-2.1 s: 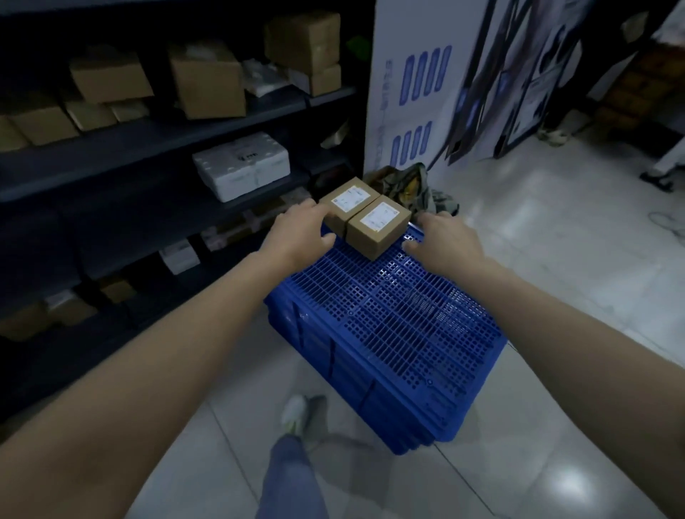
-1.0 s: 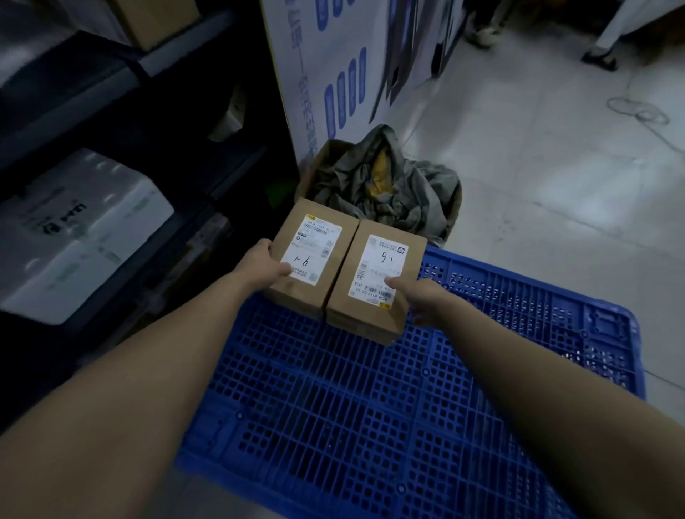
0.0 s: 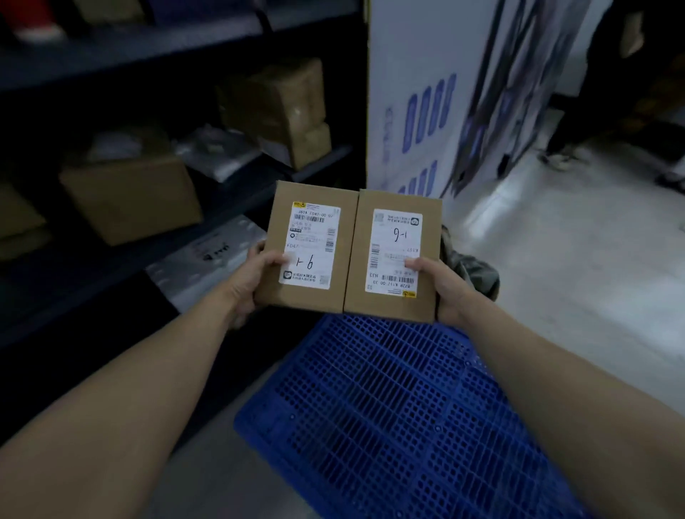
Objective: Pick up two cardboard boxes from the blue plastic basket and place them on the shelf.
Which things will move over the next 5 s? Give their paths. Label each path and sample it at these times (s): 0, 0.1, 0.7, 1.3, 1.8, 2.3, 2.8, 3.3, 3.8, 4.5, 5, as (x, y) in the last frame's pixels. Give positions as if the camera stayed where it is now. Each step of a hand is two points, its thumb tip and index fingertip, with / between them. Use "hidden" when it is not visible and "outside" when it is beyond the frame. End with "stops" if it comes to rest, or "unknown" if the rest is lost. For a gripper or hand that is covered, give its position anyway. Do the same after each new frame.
brown cardboard box marked 1-6: (308, 246) (270, 243) hidden hidden hidden hidden hidden hidden hidden hidden hidden
brown cardboard box marked 1-6: (394, 255) (373, 242) outside hidden hidden hidden hidden hidden hidden hidden hidden
left hand: (294, 258)/(283, 246) (252, 258)/(238, 243) unknown
right hand: (400, 266)/(406, 262) (380, 255)/(386, 248) unknown

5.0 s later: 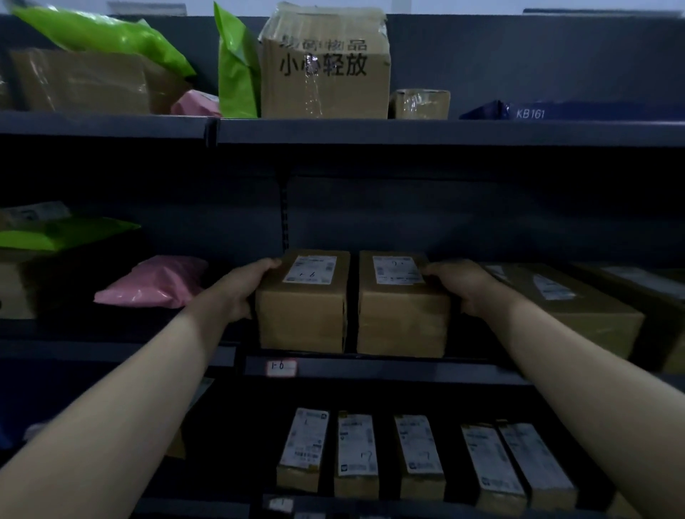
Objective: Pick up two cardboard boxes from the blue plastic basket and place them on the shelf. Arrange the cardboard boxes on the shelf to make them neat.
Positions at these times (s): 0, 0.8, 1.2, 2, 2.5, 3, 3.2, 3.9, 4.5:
brown cardboard box marked 1-6: (305, 300) (316, 287) (316, 276) (314, 275) (314, 275) (314, 275) (314, 275) (314, 275) hidden
brown cardboard box marked 1-6: (401, 302) (397, 287) (392, 276) stops
tape-wrapped cardboard box: (562, 306) (562, 306) (562, 306) (562, 306) (565, 322) (535, 301) (514, 293) (490, 280) (473, 283)
tape-wrapped cardboard box: (648, 305) (648, 305) (648, 305) (648, 305) (640, 310) (615, 303) (598, 295) (587, 284) (576, 281)
left hand: (286, 258)/(284, 275) (323, 297)/(330, 262) (323, 287)/(328, 254) (422, 275)/(423, 239) (586, 339)/(598, 289) (554, 316)/(565, 277) (532, 307)/(545, 268) (508, 292)/(521, 257) outside
right hand: (415, 268)/(419, 275) (384, 295)/(381, 262) (382, 284)/(378, 257) (457, 266)/(446, 237) (662, 327)/(669, 278) (640, 321)/(616, 273) (613, 310)/(595, 266) (584, 294)/(574, 254) outside

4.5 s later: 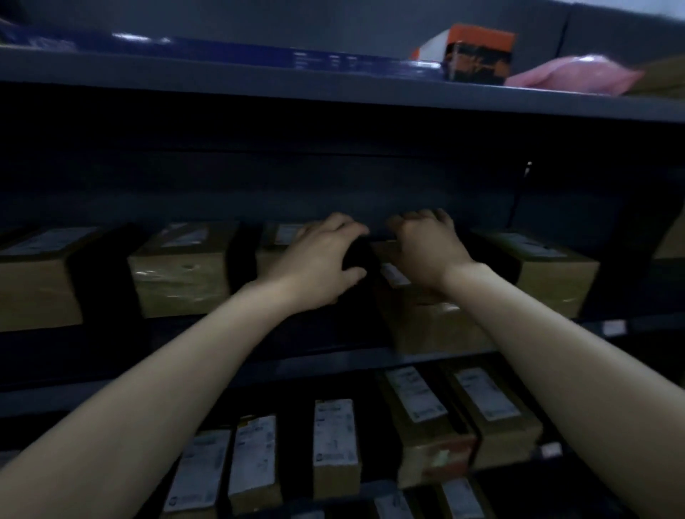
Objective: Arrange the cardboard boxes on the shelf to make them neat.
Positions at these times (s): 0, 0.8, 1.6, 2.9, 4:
low cardboard box with wide label: (428, 305) (434, 280) (438, 263) (440, 274) (440, 274)
tape-wrapped cardboard box: (541, 271) (504, 271) (500, 256) (522, 255) (522, 255)
cardboard box with orange end: (426, 425) (426, 425) (426, 425) (426, 425) (425, 399)
cardboard box with white label: (492, 412) (492, 412) (492, 412) (492, 412) (480, 389)
left hand: (368, 263)/(372, 219) (459, 308)/(461, 262) (462, 285)/(462, 248) (550, 338)/(543, 327) (437, 418)/(436, 389)
right hand: (388, 243)/(386, 221) (520, 282)/(509, 240) (514, 265)/(503, 230) (573, 366)/(548, 356) (495, 419)/(473, 387)

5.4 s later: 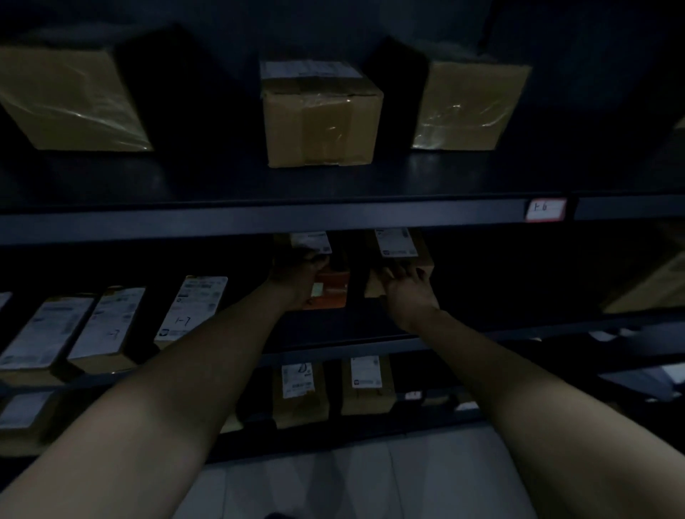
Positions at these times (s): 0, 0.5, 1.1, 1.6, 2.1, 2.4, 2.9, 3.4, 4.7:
narrow tall labelled cardboard box: (193, 310) (193, 310) (200, 317) (218, 294) (232, 273) (233, 270) (227, 261) (235, 264) (235, 264)
small labelled cardboard box: (107, 329) (107, 329) (113, 329) (147, 302) (160, 281) (157, 279) (155, 272) (165, 272) (165, 272)
small labelled cardboard box: (45, 339) (45, 339) (45, 339) (45, 339) (45, 339) (45, 339) (45, 339) (49, 337) (99, 272)
small labelled cardboard box: outside outside outside outside outside outside outside outside (33, 279)
left hand: (325, 284)/(330, 253) (238, 320)/(249, 288) (87, 377)/(103, 338) (105, 327)/(137, 297) (132, 308)/(147, 281) (129, 306)/(143, 277) (110, 322)/(125, 284) outside outside/(2, 277)
right hand: (384, 298)/(379, 262) (296, 316)/(284, 281) (190, 343)/(173, 317) (199, 312)/(186, 286) (228, 311)/(213, 283) (233, 316)/(221, 291) (181, 313)/(178, 274) outside (69, 306)/(55, 266)

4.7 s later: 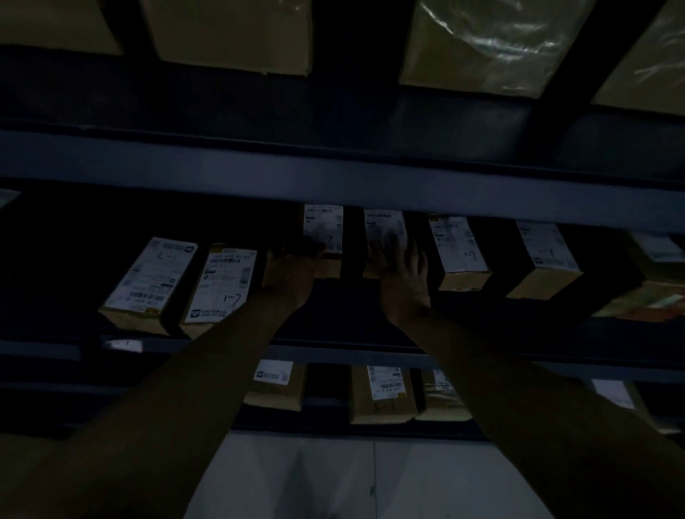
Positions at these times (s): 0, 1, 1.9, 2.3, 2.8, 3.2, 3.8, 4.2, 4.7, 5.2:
small labelled cardboard box: (219, 289) (226, 276) (243, 222) (239, 238) stops
small labelled cardboard box: (150, 284) (167, 271) (179, 221) (174, 229) stops
long cardboard box with two labels: (194, 386) (194, 386) (194, 386) (194, 386) (195, 376) (209, 351) (226, 332) (225, 337) (220, 341) (220, 341)
cardboard box with white label: (275, 384) (275, 384) (275, 384) (275, 384) (266, 372) (282, 359) (289, 325) stops
cardboard box with white label: (383, 393) (383, 393) (383, 393) (383, 393) (383, 393) (383, 393) (383, 393) (383, 393) (383, 393) (378, 380)
left hand: (307, 261)/(320, 237) (153, 297)/(170, 274) (164, 259)/(172, 225) (133, 361)/(152, 349) (180, 426)/(195, 389) (215, 398)/(222, 359) (234, 364)/(238, 327) (232, 367)/(237, 331) (343, 390)/(349, 369) (379, 394)/(391, 364)
right hand: (388, 278)/(378, 233) (218, 306)/(216, 273) (243, 275)/(235, 245) (187, 377)/(195, 361) (241, 423)/(247, 385) (264, 398)/(261, 362) (276, 350)/(273, 324) (284, 338)/(279, 313) (349, 373)/(353, 354) (422, 399)/(424, 360)

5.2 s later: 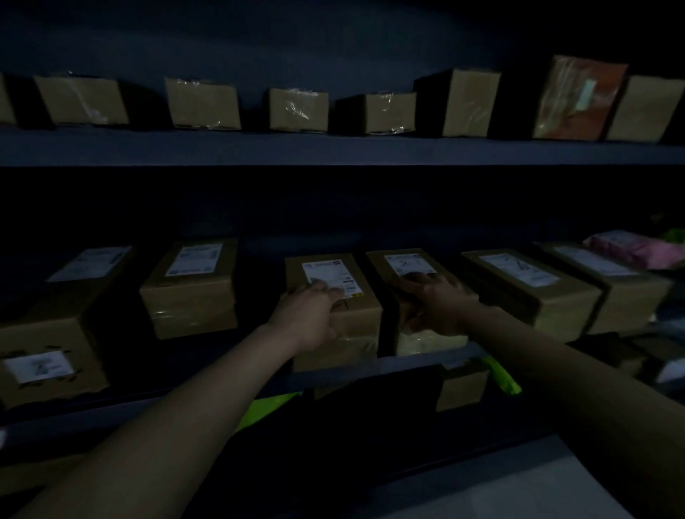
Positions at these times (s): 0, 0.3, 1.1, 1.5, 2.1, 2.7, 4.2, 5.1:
cardboard box with white label: (333, 308) (327, 288) (323, 273) (323, 270) (319, 275) stops
cardboard box with white label: (420, 300) (408, 276) (405, 259) (406, 263) (405, 266) (405, 266) (406, 265) (397, 267)
cardboard box with scribbled label: (532, 291) (532, 291) (532, 291) (532, 291) (532, 291) (524, 276) (514, 253) (502, 256)
cardboard box with white label: (605, 281) (605, 281) (605, 281) (605, 281) (605, 281) (579, 263) (562, 251) (562, 251)
left hand: (339, 327)/(345, 283) (329, 307)/(336, 267) (332, 284)/(328, 257) (328, 280)/(327, 253) (556, 295)/(529, 262) (548, 288)/(532, 255) (480, 265)/(466, 235) (431, 284)/(425, 250)
right hand: (404, 327)/(389, 274) (397, 299)/(378, 257) (397, 270)/(378, 244) (396, 275)/(382, 245) (555, 283)/(556, 255) (570, 278)/(555, 245) (536, 252)/(520, 236) (502, 274)/(497, 245)

